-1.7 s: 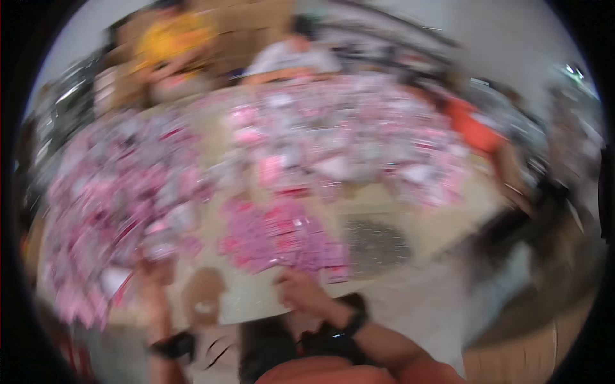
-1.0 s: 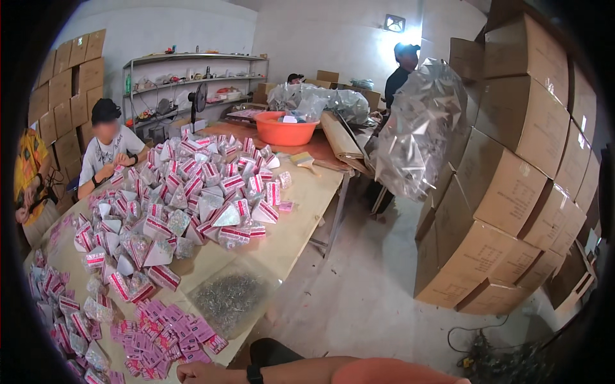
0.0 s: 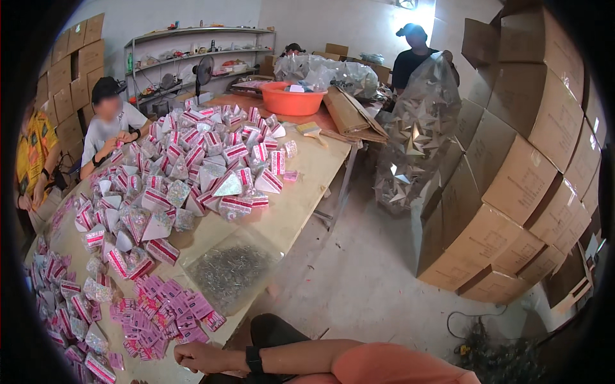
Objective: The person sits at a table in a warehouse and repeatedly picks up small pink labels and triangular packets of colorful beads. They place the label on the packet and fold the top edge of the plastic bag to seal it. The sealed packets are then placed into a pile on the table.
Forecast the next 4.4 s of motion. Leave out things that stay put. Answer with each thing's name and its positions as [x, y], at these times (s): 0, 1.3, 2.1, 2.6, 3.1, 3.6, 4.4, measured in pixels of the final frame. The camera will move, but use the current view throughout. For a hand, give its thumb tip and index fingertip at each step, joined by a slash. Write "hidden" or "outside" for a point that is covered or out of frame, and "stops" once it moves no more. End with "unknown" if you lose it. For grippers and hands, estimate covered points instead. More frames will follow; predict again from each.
right hand: [183, 363]/[185, 364] [223, 277]/[219, 272] [224, 272]/[222, 271] [223, 259]/[223, 258] [218, 254]/[223, 255] [231, 255]/[234, 257] [241, 262]/[235, 258]

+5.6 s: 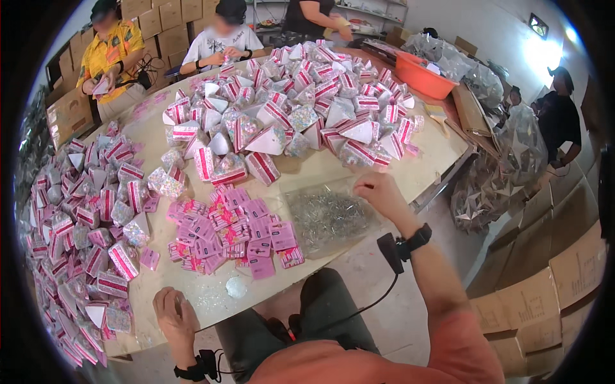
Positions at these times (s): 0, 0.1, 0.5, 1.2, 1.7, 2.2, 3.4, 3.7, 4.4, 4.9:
thin silver string loop: [354, 191] [355, 188] [356, 186] [341, 217] [279, 284] [291, 289] hidden hidden hidden hidden
left hand: [182, 306]/[175, 295] [182, 306]/[175, 295] [181, 305]/[175, 296] [203, 299]/[195, 285] [274, 289]/[277, 294] [273, 295]/[273, 297] [161, 263]/[156, 254] [192, 244]/[187, 235] [194, 236]/[180, 222] [163, 216]/[156, 209]
right hand: [356, 189]/[356, 189] [357, 186]/[357, 189] [358, 186]/[357, 189] [345, 203]/[343, 205] [288, 287]/[286, 282] [301, 278]/[299, 278] [331, 278]/[330, 279] [320, 285]/[320, 286] [301, 293]/[300, 293] [304, 284]/[304, 285]

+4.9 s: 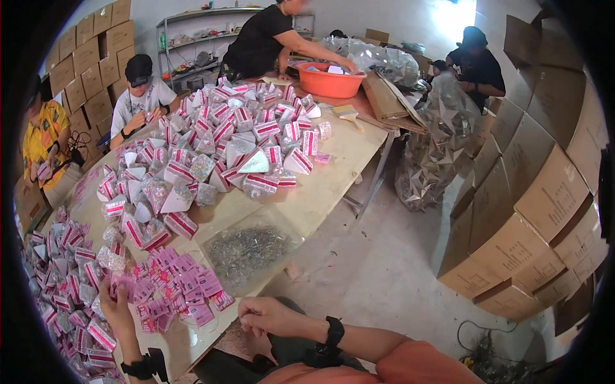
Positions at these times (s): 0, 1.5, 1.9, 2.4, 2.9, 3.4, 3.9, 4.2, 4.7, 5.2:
small pink label: [121, 286] [187, 317] [194, 318] [190, 326] [222, 349] [234, 353] hidden hidden hidden [318, 309]
thin silver string loop: hidden [204, 314] [202, 309] [192, 324] [189, 328] [197, 344] [204, 338] [208, 334] hidden hidden
left hand: [117, 286]/[111, 281] [174, 316]/[178, 312] [182, 318]/[184, 314] [194, 332]/[185, 327] [189, 338]/[181, 333] [199, 348]/[189, 344] [198, 334]/[202, 342] [202, 331]/[211, 339] [154, 251]/[148, 243] [124, 254]/[110, 245]
right hand: [243, 320]/[244, 320] [203, 311]/[206, 310] [214, 302]/[216, 300] [194, 318]/[194, 315] [193, 328]/[195, 331] [204, 342]/[207, 344] [208, 343]/[204, 333] [216, 339]/[215, 335] [258, 308]/[253, 306] [298, 292]/[293, 290]

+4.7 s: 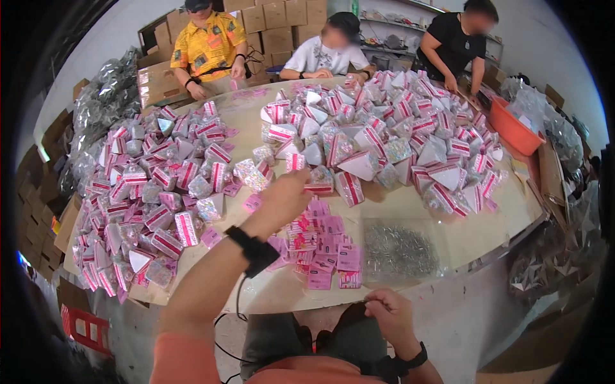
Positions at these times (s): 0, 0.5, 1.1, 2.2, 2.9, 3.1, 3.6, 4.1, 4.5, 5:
triangular cake-like bead packet: [255, 178] [265, 173] [248, 175] [241, 261] [240, 267] [243, 267] [246, 264] [249, 257] [167, 201] [181, 217]
small pink label: hidden [411, 335] hidden hidden hidden hidden hidden [301, 313] [194, 206] hidden
thin silver string loop: hidden hidden hidden [267, 280] [275, 278] [277, 277] [279, 272] [284, 280] hidden hidden
left hand: [309, 195]/[306, 184] [266, 176]/[255, 160] [232, 182]/[246, 180] [268, 280]/[241, 248] [272, 283]/[241, 250] [272, 284]/[243, 251] [276, 282]/[245, 252] [272, 275]/[246, 247] [173, 219]/[154, 204] [222, 222]/[216, 203]
right hand: [372, 305]/[368, 299] [407, 311]/[405, 306] [396, 307]/[393, 301] [273, 291]/[270, 280] [283, 284]/[280, 277] [286, 283]/[282, 276] [286, 281]/[286, 275] [285, 277]/[287, 268] [338, 290]/[336, 285] [403, 257]/[404, 252]

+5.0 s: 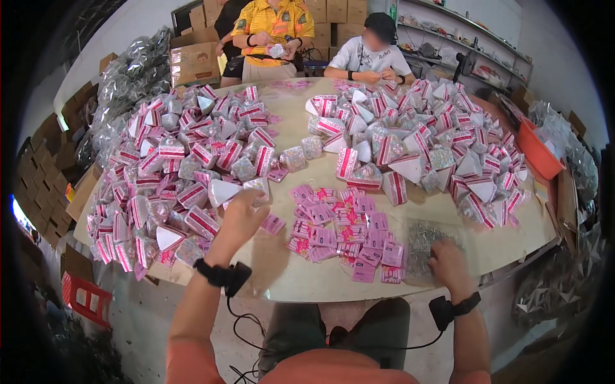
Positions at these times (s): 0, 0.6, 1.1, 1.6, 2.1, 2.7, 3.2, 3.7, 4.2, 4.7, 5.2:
triangular cake-like bead packet: [293, 158] [293, 158] [310, 158] [305, 165] stops
small pink label: hidden hidden hidden hidden [300, 197] [334, 186] [364, 249] [363, 269] [354, 299] [362, 320] [355, 322]
thin silver string loop: hidden hidden hidden hidden hidden [437, 243] [386, 248] [360, 258] [353, 274] [352, 292] [341, 292]
left hand: [264, 208]/[259, 188] [294, 163]/[300, 155] [302, 166]/[302, 152] [257, 221]/[265, 207] [300, 196]/[293, 188] [325, 183]/[322, 183] [351, 240]/[352, 239] [347, 261]/[348, 247] [349, 270]/[348, 271] [352, 305]/[367, 270] [339, 292]/[336, 288]
right hand: [434, 259]/[435, 254] [444, 254]/[442, 249] [438, 249]/[436, 246] [443, 248]/[440, 244] [443, 245]/[443, 240] [438, 247]/[438, 245] [390, 248]/[390, 245] [380, 259]/[377, 256] [357, 274]/[351, 274] [357, 287]/[352, 296] [343, 296]/[341, 286]

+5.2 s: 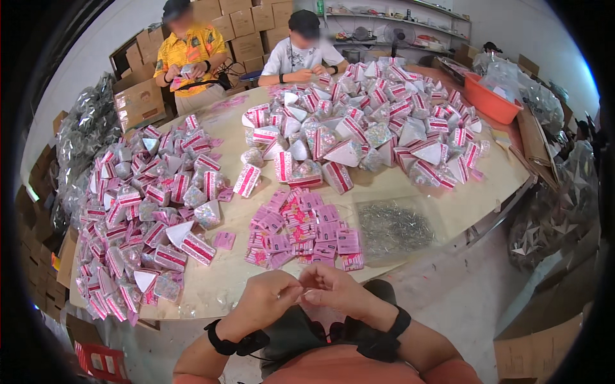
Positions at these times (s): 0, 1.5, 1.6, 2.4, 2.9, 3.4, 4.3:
triangular cake-like bead packet: [247, 180] [239, 182] [238, 184] [250, 247] [254, 248] [258, 250] [266, 255]
small pink label: [325, 317] [363, 302] [362, 302] hidden hidden hidden hidden
thin silver string loop: [303, 291] [340, 270] [338, 269] [273, 262] [279, 263] [285, 263] [288, 259]
left hand: [300, 291]/[297, 288] [246, 193]/[237, 184] [244, 196]/[237, 186] [275, 269]/[239, 241] [280, 270]/[240, 242] [284, 272]/[232, 246] [277, 265]/[248, 247]
right hand: [305, 294]/[302, 285] [342, 277]/[339, 271] [340, 276]/[337, 269] [281, 272]/[276, 262] [287, 270]/[282, 262] [294, 270]/[290, 262] [297, 266]/[293, 262]

